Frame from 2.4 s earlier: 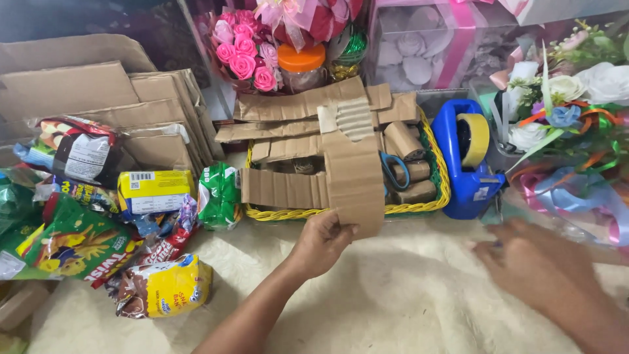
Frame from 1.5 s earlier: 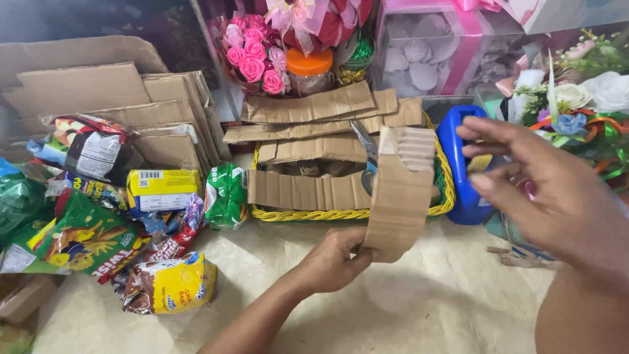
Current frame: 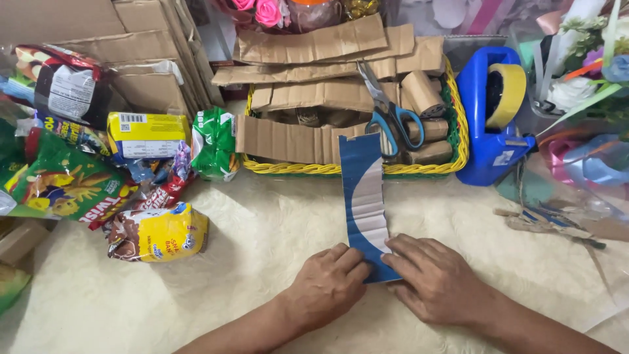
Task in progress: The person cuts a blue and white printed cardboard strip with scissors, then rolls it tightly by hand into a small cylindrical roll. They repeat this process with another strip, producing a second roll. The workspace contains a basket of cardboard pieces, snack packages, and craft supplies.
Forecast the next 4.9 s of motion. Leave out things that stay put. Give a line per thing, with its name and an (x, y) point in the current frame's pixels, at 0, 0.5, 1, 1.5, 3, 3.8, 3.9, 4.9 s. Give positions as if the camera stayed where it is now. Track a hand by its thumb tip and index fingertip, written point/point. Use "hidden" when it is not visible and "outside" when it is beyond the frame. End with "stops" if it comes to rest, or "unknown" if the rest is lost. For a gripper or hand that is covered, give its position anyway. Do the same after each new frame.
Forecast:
blue and white printed cardboard strip: (365, 208) (370, 207) (339, 206) (357, 206) (403, 166) (419, 183) (419, 183) (428, 193)
scissors with blue and black handles: (387, 111) (387, 111) (387, 111) (387, 111) (446, 203) (456, 218) (455, 215) (463, 228)
left hand: (361, 274)/(365, 271) (371, 286)/(362, 283) (383, 244)/(403, 230) (371, 165)/(369, 152) (369, 101)/(364, 118) (388, 123)/(388, 122) (388, 125)/(385, 126) (395, 134)/(393, 131)
right hand: (389, 284)/(384, 257) (389, 281)/(393, 278) (410, 270)/(396, 264) (439, 149)/(431, 125) (446, 223)/(428, 188) (425, 222)/(417, 208) (429, 217)/(421, 212) (432, 221)/(419, 211)

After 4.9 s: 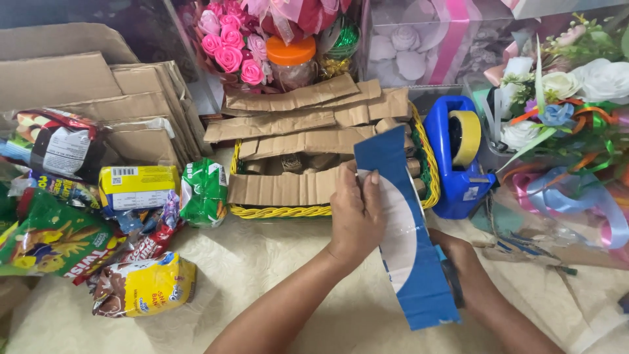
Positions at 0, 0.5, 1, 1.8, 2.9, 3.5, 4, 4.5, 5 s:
blue and white printed cardboard strip: (406, 228) (409, 230) (417, 241) (499, 271) (537, 301) (439, 290) (360, 247) (338, 204) (333, 204)
scissors with blue and black handles: (443, 260) (449, 257) (456, 257) hidden (536, 189) (536, 246) (406, 144) (364, 121) (355, 121)
left hand: (371, 175)/(369, 172) (376, 178)/(375, 179) (385, 174)/(391, 164) (476, 194)/(472, 189) (522, 222)/(517, 226) (451, 234)/(448, 235) (329, 198)/(323, 184) (296, 174)/(295, 159) (295, 173)/(296, 160)
right hand: (414, 254)/(403, 245) (423, 253)/(417, 256) (431, 254)/(424, 248) (506, 246)/(491, 228) (591, 292)/(578, 280) (515, 252)/(528, 252) (388, 153)/(421, 154) (362, 139)/(387, 113) (350, 138)/(382, 109)

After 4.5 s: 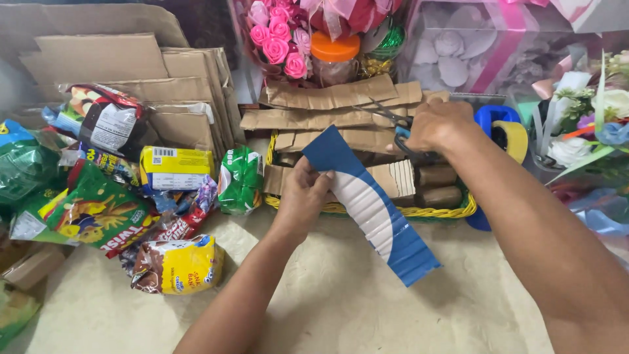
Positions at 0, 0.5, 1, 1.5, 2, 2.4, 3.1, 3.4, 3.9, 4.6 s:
blue and white printed cardboard strip: (371, 206) (366, 205) (372, 220) (388, 260) (387, 262) (389, 253) (396, 252) (396, 251) (384, 253) (385, 250)
left hand: (333, 171)/(331, 157) (332, 171)/(332, 158) (337, 177)/(340, 163) (369, 214)/(366, 213) (363, 214)/(358, 194) (392, 313)/(383, 324) (389, 325)/(394, 325) (384, 325)/(385, 326) (392, 314)/(387, 316) (384, 315)/(391, 312)
right hand: (399, 143)/(425, 120) (386, 141)/(420, 116) (404, 162)/(407, 131) (405, 341)/(392, 301) (399, 332)/(400, 309) (411, 323)/(410, 322) (403, 322)/(413, 325) (400, 319)/(414, 327) (412, 320)/(412, 315) (406, 303)/(410, 308)

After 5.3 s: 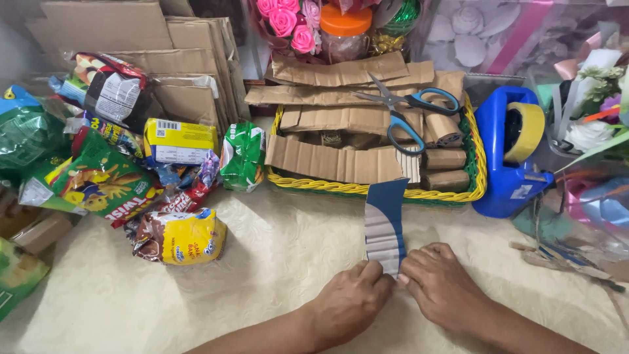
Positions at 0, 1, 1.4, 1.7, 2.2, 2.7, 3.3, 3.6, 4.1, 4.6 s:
blue and white printed cardboard strip: (385, 229) (389, 250) (378, 250) (379, 240) (383, 246) (383, 241) (388, 258) (388, 252) (385, 242) (388, 237)
left hand: (381, 286)/(381, 289) (396, 302)/(389, 304) (401, 302)/(387, 300) (391, 301)/(380, 282) (398, 294)/(381, 286) (385, 284)/(376, 276) (393, 286)/(384, 283) (389, 294)/(382, 260) (387, 256)/(369, 253) (383, 239)/(382, 235)
right hand: (401, 277)/(409, 283) (419, 296)/(415, 294) (405, 304)/(409, 300) (402, 282)/(402, 277) (398, 291)/(401, 283) (402, 271)/(397, 269) (400, 298)/(402, 278) (398, 271)/(400, 267) (395, 258)/(394, 242) (392, 237)/(386, 223)

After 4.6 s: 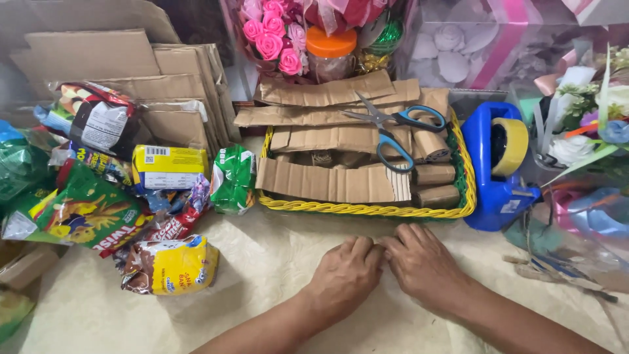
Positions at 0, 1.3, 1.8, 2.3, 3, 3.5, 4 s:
blue and white printed cardboard strip: (383, 256) (407, 248) (411, 254) (413, 251) (412, 257) (402, 241) (397, 263)
left hand: (379, 258)/(377, 254) (405, 260)/(390, 257) (401, 247)/(417, 238) (405, 254)/(414, 224) (405, 272)/(405, 221) (408, 259)/(377, 246) (379, 260)/(375, 261)
right hand: (387, 255)/(381, 241) (402, 256)/(399, 236) (416, 243)/(404, 227) (414, 256)/(405, 222) (425, 253)/(404, 208) (416, 278)/(417, 263) (423, 299)/(406, 290)

